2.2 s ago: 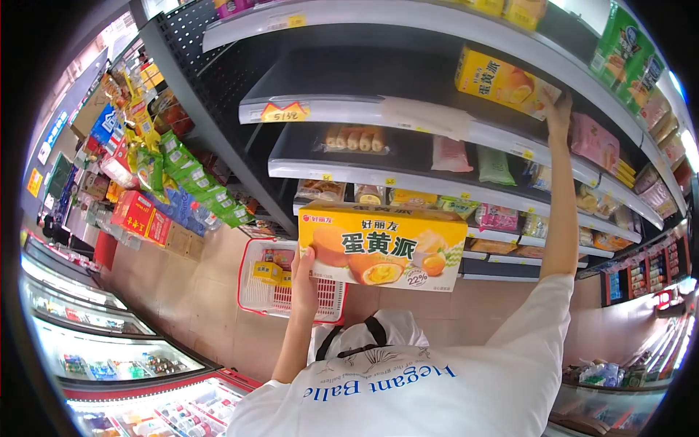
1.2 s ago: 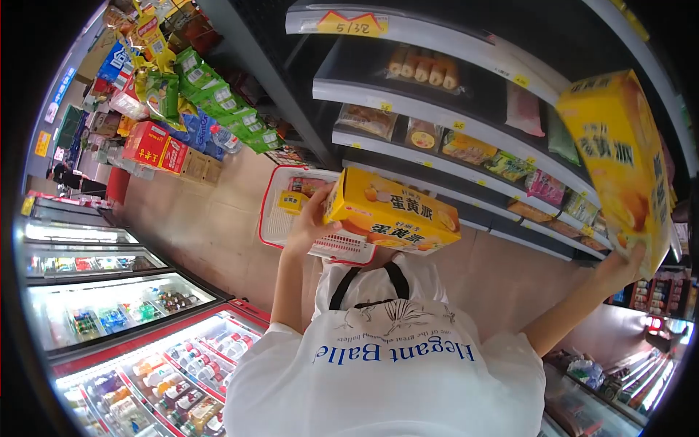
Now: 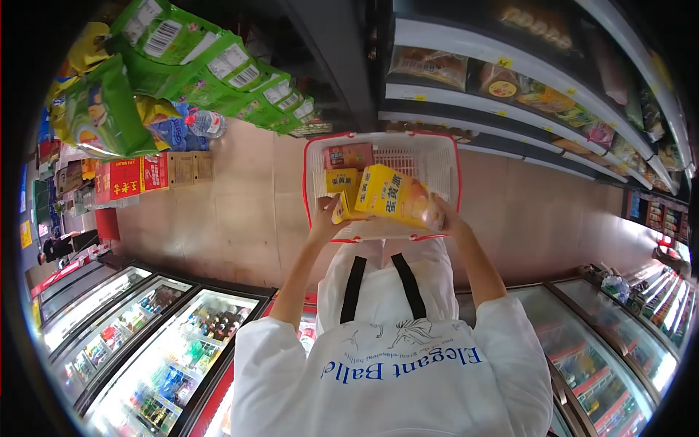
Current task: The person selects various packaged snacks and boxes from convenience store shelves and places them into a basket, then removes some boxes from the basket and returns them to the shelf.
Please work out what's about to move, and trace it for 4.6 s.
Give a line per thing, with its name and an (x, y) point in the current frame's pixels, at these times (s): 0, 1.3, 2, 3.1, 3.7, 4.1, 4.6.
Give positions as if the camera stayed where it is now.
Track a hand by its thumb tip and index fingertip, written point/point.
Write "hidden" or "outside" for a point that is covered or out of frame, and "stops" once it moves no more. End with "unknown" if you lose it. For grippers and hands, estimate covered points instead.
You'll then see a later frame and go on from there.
large yellow egg-yolk pie box: (398, 198) (367, 227) (364, 209) (365, 218) stops
left hand: (348, 222)/(338, 193) (332, 204)/(341, 205) (315, 203)/(325, 201) (343, 223)/(327, 213) (364, 227)/(354, 223) (371, 242)/(360, 240) (376, 222)/(365, 217)
right hand: (437, 195)/(424, 196) (393, 206)/(389, 198) (392, 220)/(397, 187) (443, 205)/(439, 198) (606, 90)/(606, 86) (549, 23)/(562, 16) (584, 49)/(587, 40)

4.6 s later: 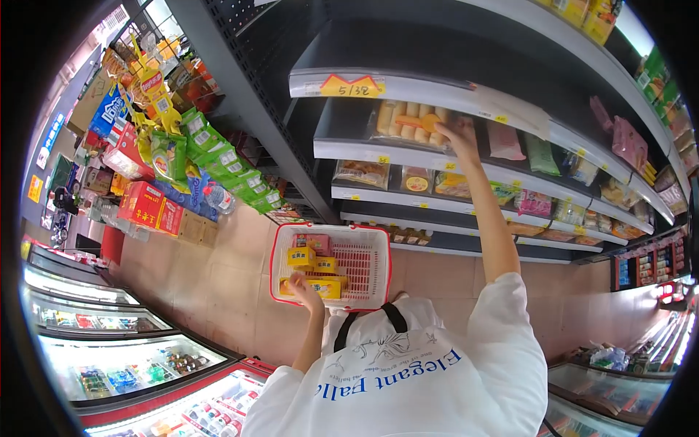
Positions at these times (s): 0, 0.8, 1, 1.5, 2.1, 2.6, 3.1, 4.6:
clear pack of cake rolls: (412, 123) (354, 276) (344, 283) (351, 263) (357, 257) stops
left hand: (304, 278)/(297, 273) (335, 283)/(329, 269) (328, 284)/(321, 276) (337, 263)/(336, 261) (342, 254)/(345, 255) (346, 256)/(350, 258) (353, 258)/(357, 259) (516, 142)/(492, 127)
right hand: (437, 126)/(454, 117) (377, 274)/(383, 264) (365, 281)/(370, 275) (369, 266)/(372, 263) (363, 261)/(368, 261) (366, 275)/(372, 263) (364, 277)/(366, 273) (540, 157)/(559, 155)

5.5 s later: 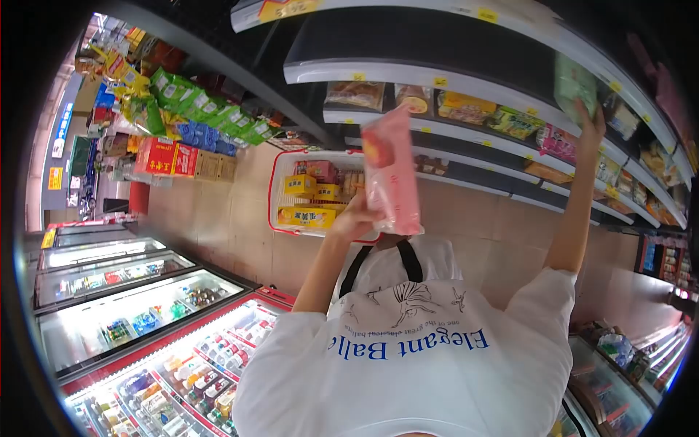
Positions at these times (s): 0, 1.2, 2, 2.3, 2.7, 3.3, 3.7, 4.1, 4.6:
pink snack packet: (391, 173) (309, 208) (343, 176) (341, 182) (333, 189) (355, 181) (352, 174) (340, 168) hidden
green snack packet: (575, 90) (353, 213) (358, 237) (358, 233) (356, 231) (357, 238) (357, 238) (327, 188) (340, 168)
left hand: (383, 215)/(388, 183) (312, 204)/(322, 206) (348, 178)/(350, 179) (347, 188)/(350, 189) (338, 193)/(341, 193) (363, 184)/(364, 181) (348, 176)/(354, 186) (309, 202)/(313, 198) (298, 211)/(302, 209)
right hand: (579, 100)/(584, 97) (354, 216)/(357, 210) (360, 241)/(369, 237) (358, 235)/(370, 233) (357, 233)/(370, 229) (360, 242)/(371, 238) (359, 244)/(369, 240) (329, 191)/(332, 191) (332, 189)/(339, 189)

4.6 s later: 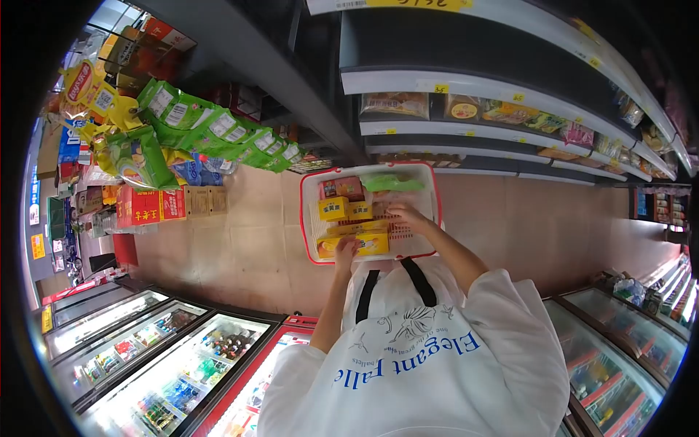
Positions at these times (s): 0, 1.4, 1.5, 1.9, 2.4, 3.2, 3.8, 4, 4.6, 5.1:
clear bag of sliced bread: (394, 105) (389, 215) (380, 223) (360, 243) (346, 274) (335, 242) (352, 230) (352, 224) (367, 219) (409, 224)
clear bag of sliced bread: hidden hidden hidden hidden (397, 91) (375, 229) (390, 224) (391, 215) (403, 213) (411, 215)
left hand: (352, 241)/(355, 237) (379, 225)/(375, 212) (372, 227)/(368, 215) (342, 247)/(342, 237) (330, 283)/(331, 271) (343, 254)/(349, 240) (363, 235)/(368, 223) stops
right hand: (387, 209)/(388, 206) (415, 215)/(402, 202) (407, 231)/(398, 221) (411, 103)/(421, 93) (400, 82)/(404, 75) (413, 232)/(400, 224) (414, 224)/(403, 214) (419, 217)/(411, 205) (431, 215)/(424, 202) (434, 213)/(430, 203)

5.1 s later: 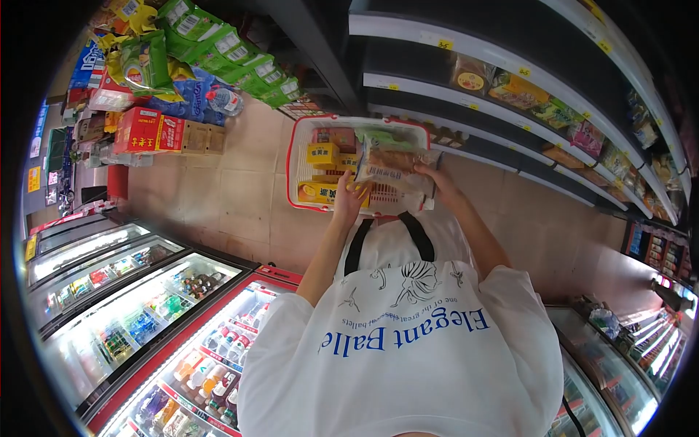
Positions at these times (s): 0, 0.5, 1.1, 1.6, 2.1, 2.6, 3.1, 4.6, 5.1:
clear bag of sliced bread: (391, 175) (402, 181) (394, 188) (381, 189) (384, 182) stops
clear bag of sliced bread: (395, 167) (406, 175) (401, 183) (390, 187) (395, 190) stops
clear bag of sliced bread: hidden hidden hidden hidden hidden hidden hidden (355, 169) (404, 180)
left hand: (345, 175)/(353, 172) (333, 182)/(339, 175) (321, 190)/(326, 183) (305, 201)/(310, 194) (329, 187)/(334, 182) (327, 196)/(329, 192) (346, 220)/(343, 202) (359, 170)/(365, 171) (390, 179)/(394, 184)
right hand: (418, 168)/(417, 159) (413, 177)/(419, 175) (393, 176)/(408, 171) (374, 188)/(382, 167) (395, 174)/(398, 170) (417, 39)/(427, 32) (417, 22)/(427, 15) (372, 191)/(385, 158) (414, 189)/(425, 177)

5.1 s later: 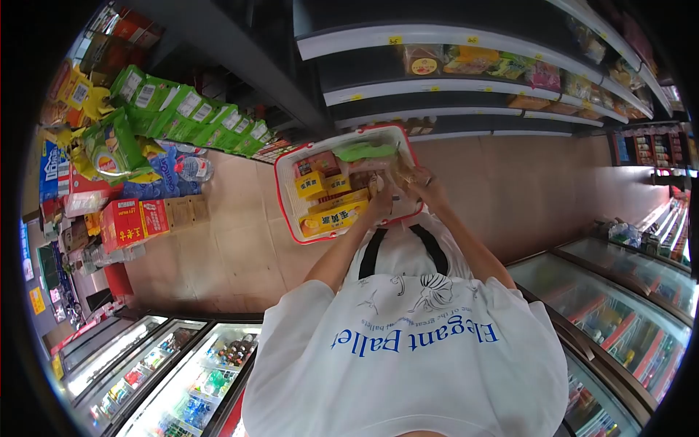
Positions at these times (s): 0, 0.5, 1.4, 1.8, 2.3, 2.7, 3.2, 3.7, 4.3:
clear bag of sliced bread: (398, 180) (398, 188) (402, 191) (405, 192) stops
clear cake packet with round yellow label: (423, 61) (423, 61) (423, 61) (423, 61) (423, 61) (418, 64) (400, 160) (360, 212) (349, 233)
left hand: (382, 185)/(388, 188) (405, 208)/(401, 202) (394, 215)/(393, 204) (384, 204)/(384, 197) (386, 199)/(386, 194) (379, 201)/(378, 196) (411, 153)/(391, 131) (365, 213)/(365, 206) (342, 236)/(349, 221)
right hand: (411, 185)/(417, 169) (410, 200)/(412, 184) (403, 183)/(405, 180) (403, 179)/(401, 170) (436, 51)/(433, 33) (428, 53)/(422, 41) (412, 134)/(407, 129) (422, 31)/(424, 18) (410, 32)/(414, 21)

